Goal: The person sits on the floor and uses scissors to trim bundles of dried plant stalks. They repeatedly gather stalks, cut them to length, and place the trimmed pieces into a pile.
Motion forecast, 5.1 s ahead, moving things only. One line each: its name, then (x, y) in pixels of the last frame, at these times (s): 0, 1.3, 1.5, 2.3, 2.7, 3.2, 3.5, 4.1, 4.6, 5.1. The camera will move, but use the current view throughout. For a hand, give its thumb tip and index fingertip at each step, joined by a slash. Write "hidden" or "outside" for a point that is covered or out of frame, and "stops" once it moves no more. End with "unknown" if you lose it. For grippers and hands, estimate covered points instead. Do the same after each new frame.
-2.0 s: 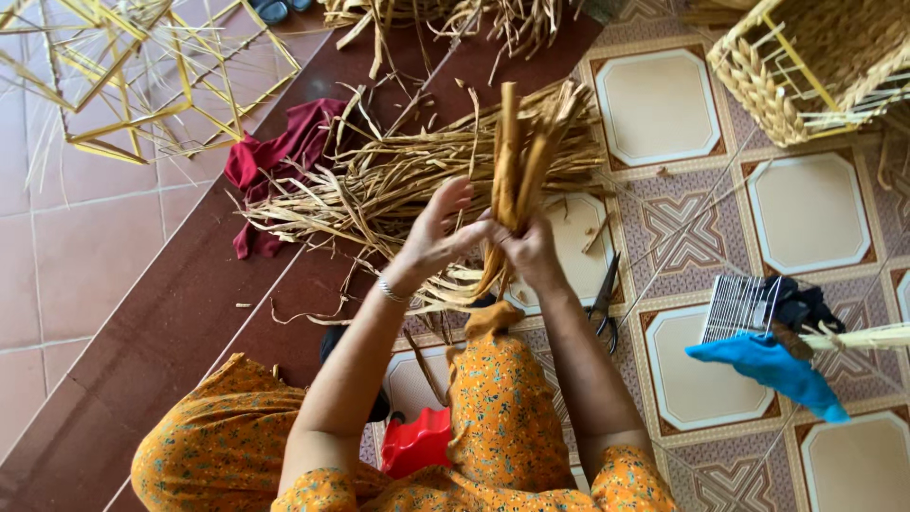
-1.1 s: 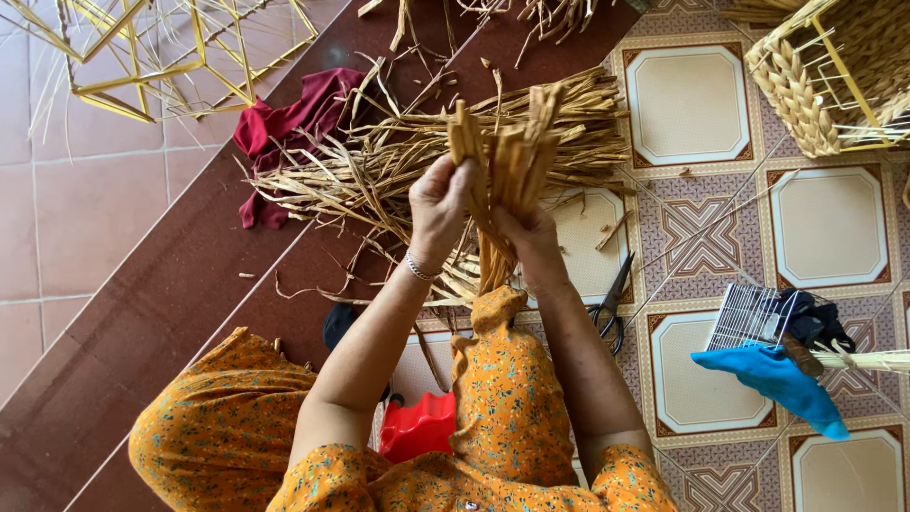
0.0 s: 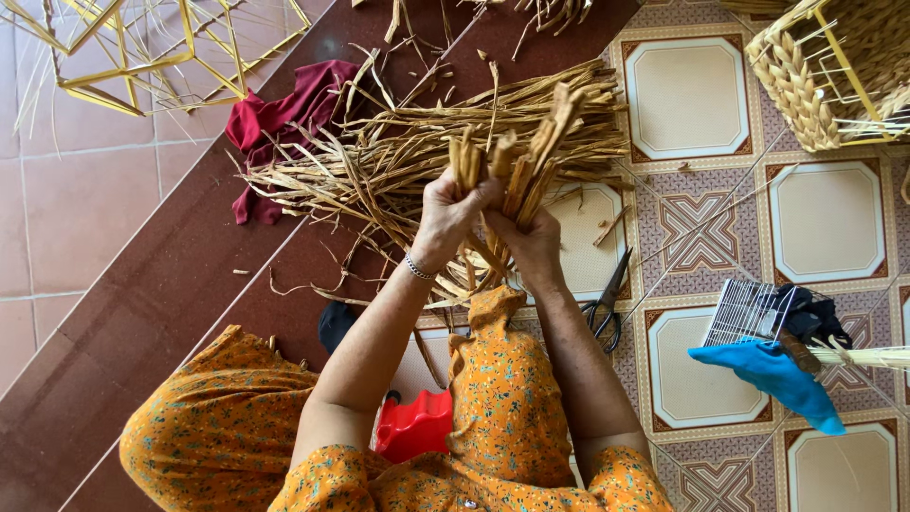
bundle of dried plant stalks: (500, 192) (475, 197) (476, 197) (486, 204) (484, 139) (401, 124) (349, 192) (361, 173) (366, 165) (400, 158)
left hand: (494, 185)/(497, 175) (474, 180)/(480, 165) (487, 178)/(495, 170) (503, 204)/(508, 183) (504, 139)/(505, 123) (451, 141)/(456, 132) (227, 84)/(224, 46) (93, 6)/outside (396, 162)/(395, 159) (430, 162)/(435, 151)
right hand: (493, 215)/(495, 206) (502, 234)/(486, 223) (493, 243)/(483, 242) (510, 207)/(486, 198) (468, 223)/(473, 202) (442, 263)/(435, 229) (465, 270)/(468, 243) (524, 246)/(512, 241) (508, 196)/(505, 182) (444, 216)/(435, 197)

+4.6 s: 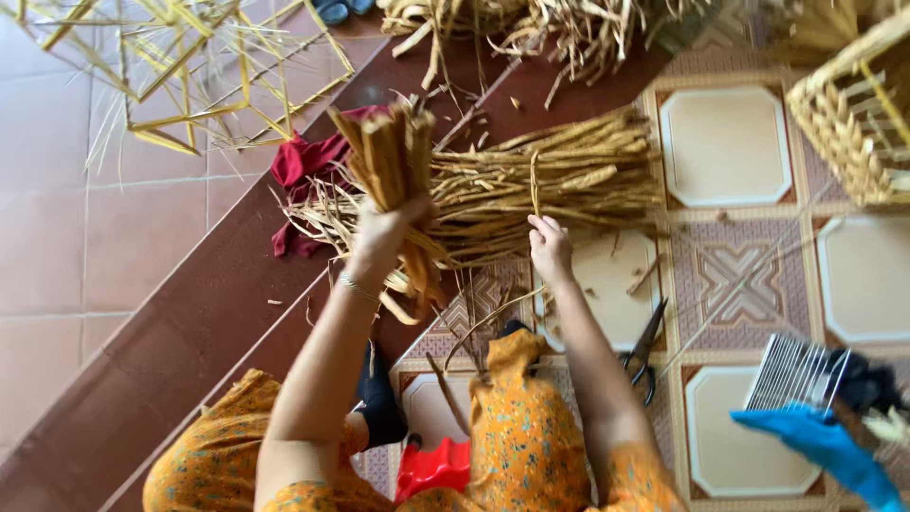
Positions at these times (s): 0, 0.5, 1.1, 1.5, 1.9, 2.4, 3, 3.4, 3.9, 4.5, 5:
bundle of dried plant stalks: (398, 199) (431, 194) (476, 222) (404, 210) (315, 191) (402, 235) (392, 255) (378, 264) (377, 268) (376, 262) (383, 265)
large black scissors: (638, 357) (638, 357) (638, 357) (638, 357) (641, 344) (631, 341) (696, 299) (459, 354) (453, 324) (443, 348) (459, 340)
left hand: (428, 197)/(426, 194) (460, 199)/(465, 188) (503, 228)/(480, 195) (438, 220)/(433, 197) (355, 191)/(351, 176) (438, 248)/(435, 233) (424, 254)/(424, 250) (405, 259)/(408, 257) (406, 269)/(409, 270) (400, 260)/(410, 253) (406, 264)/(407, 252)
right hand: (532, 230)/(529, 217) (471, 252)/(463, 234) (488, 211)/(497, 223) (581, 232)/(586, 232) (602, 356)/(623, 350) (603, 352)/(635, 347) (704, 304)/(680, 280) (512, 343)/(483, 295) (477, 328)/(478, 286) (483, 359)/(486, 288) (500, 346)/(490, 282)

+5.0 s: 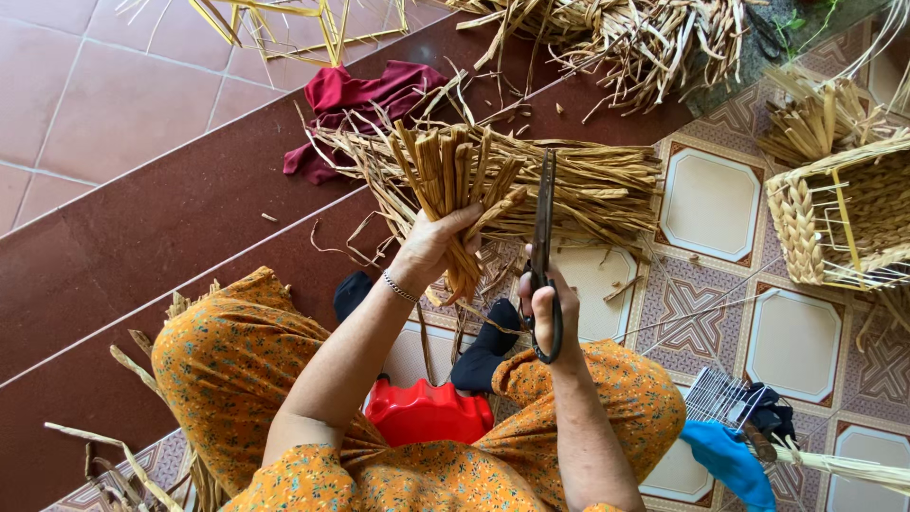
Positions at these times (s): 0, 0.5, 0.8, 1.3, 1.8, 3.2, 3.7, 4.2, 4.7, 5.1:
bundle of dried plant stalks: (452, 203) (459, 205) (462, 207) (473, 208) stops
large black scissors: (542, 263) (536, 262) (546, 264) (526, 269) (528, 266) (563, 271) (540, 271) (545, 271) (536, 272) (534, 270)
left hand: (476, 207)/(475, 200) (488, 218)/(487, 210) (491, 216)/(491, 212) (491, 224)/(503, 218) (486, 226)/(500, 226) (493, 214)/(503, 207) (497, 215)/(505, 208) (493, 209)/(501, 202) (480, 204)/(490, 197) (488, 208)/(496, 196)
right hand: (544, 293)/(533, 248) (532, 290)/(525, 249) (541, 285)/(522, 260) (519, 305)/(519, 249) (510, 291)/(525, 251) (542, 300)/(535, 259) (531, 297)/(524, 259) (531, 302)/(525, 260) (527, 307)/(518, 267) (530, 298)/(519, 260)

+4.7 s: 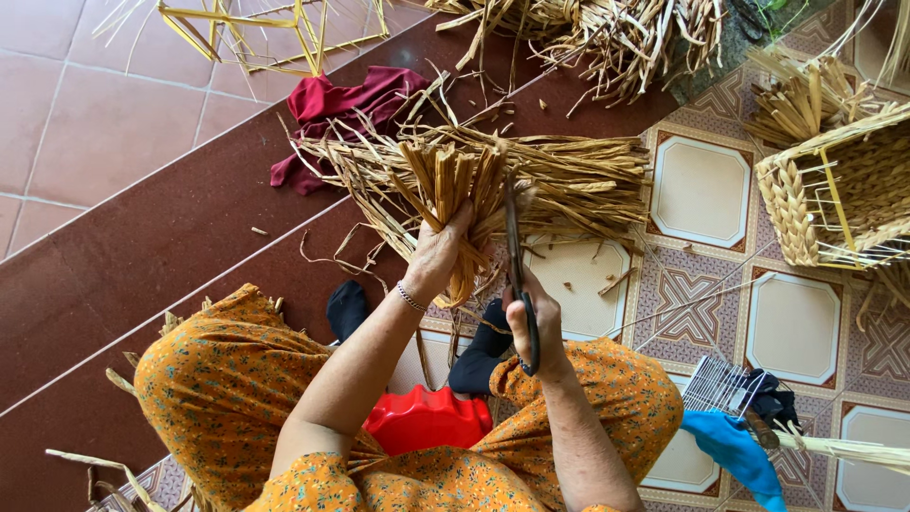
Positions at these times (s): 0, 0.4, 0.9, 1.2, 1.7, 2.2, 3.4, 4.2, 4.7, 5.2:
bundle of dried plant stalks: (458, 208) (460, 207) (468, 213) (475, 214) (476, 217) (473, 217) (476, 220) (472, 228) (465, 225) (462, 231)
left hand: (466, 205)/(476, 198) (474, 209)/(482, 197) (489, 221)/(496, 208) (493, 223)/(502, 210) (488, 218)/(498, 207) (483, 215)/(492, 208) (496, 229)/(504, 221) (490, 247)/(499, 228) (493, 230)/(489, 243) (498, 243)/(488, 226)
right hand: (516, 307)/(507, 267) (519, 298)/(508, 260) (524, 293)/(522, 247) (524, 288)/(518, 255) (527, 307)/(511, 269) (517, 299)/(515, 258) (525, 307)/(516, 264) (521, 300)/(520, 264) (530, 305)/(524, 262) (533, 306)/(524, 260)

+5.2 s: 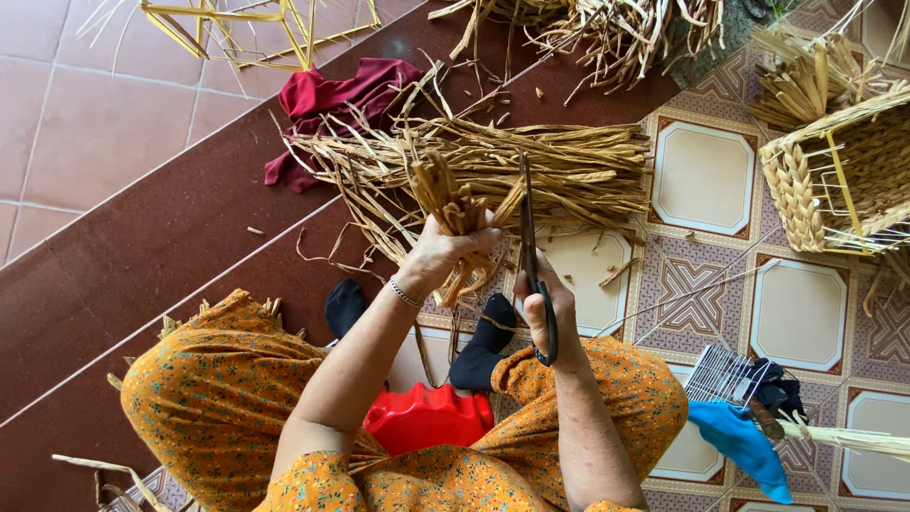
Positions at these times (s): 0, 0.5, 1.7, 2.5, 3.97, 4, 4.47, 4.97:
bundle of dried plant stalks: (459, 223) (465, 225) (450, 215) (479, 218) (483, 217) (480, 213) (443, 108) (435, 86)
large black scissors: (532, 265) (522, 269) (518, 269) (571, 252) (543, 268) (549, 256) (558, 230) (557, 251)
left hand: (496, 235)/(486, 218) (504, 237)/(492, 208) (489, 215)/(480, 214) (509, 240)/(492, 203) (510, 229)/(502, 210) (511, 226)/(503, 208) (492, 90)/(483, 88) outside/(385, 7)
right hand: (533, 301)/(524, 252) (513, 298)/(517, 257) (517, 294)/(512, 267) (538, 291)/(578, 230) (524, 295)/(548, 233) (537, 277)/(560, 222) (545, 244)/(565, 218) (531, 261)/(547, 259)

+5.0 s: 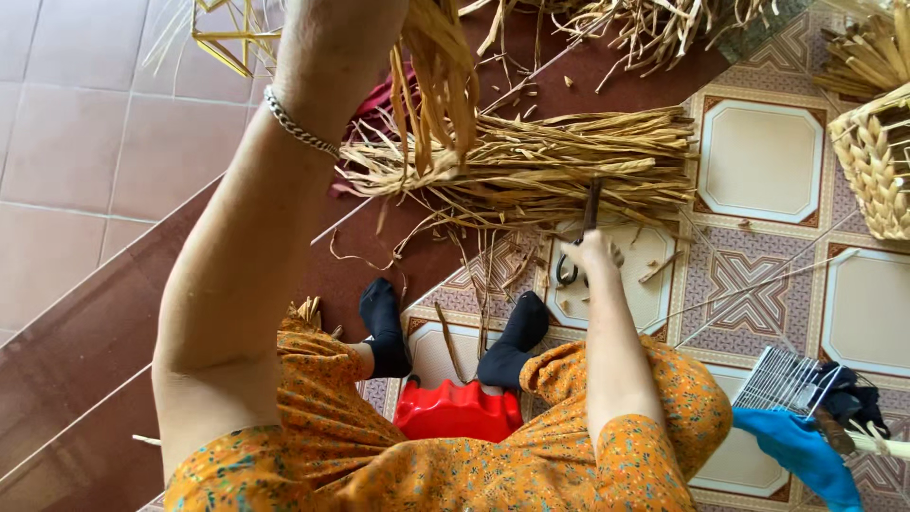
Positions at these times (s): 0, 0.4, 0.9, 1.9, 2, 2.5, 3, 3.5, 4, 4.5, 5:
bundle of dried plant stalks: (434, 71) (518, 92) (384, 103) (509, 243) (507, 243) (478, 237) (504, 250) (508, 256) (487, 241) (463, 248) (455, 243)
left hand: outside outside (96, 40)/(111, 47) (537, 273)/(533, 186) (536, 265)/(531, 184) (497, 243)/(504, 226) (502, 256)/(509, 264) (514, 278)/(517, 264) (496, 241)/(505, 238) (486, 228)/(491, 222) (480, 229)/(483, 222)
right hand: (558, 248)/(576, 246) (457, 226)/(460, 153) (553, 180)/(563, 170) (539, 232)/(541, 227) (536, 236)/(537, 233) (514, 261)/(530, 231) (527, 209)/(522, 183) (513, 220)/(512, 205) (512, 222)/(504, 197) (557, 246)/(577, 231) (574, 250)/(598, 234)

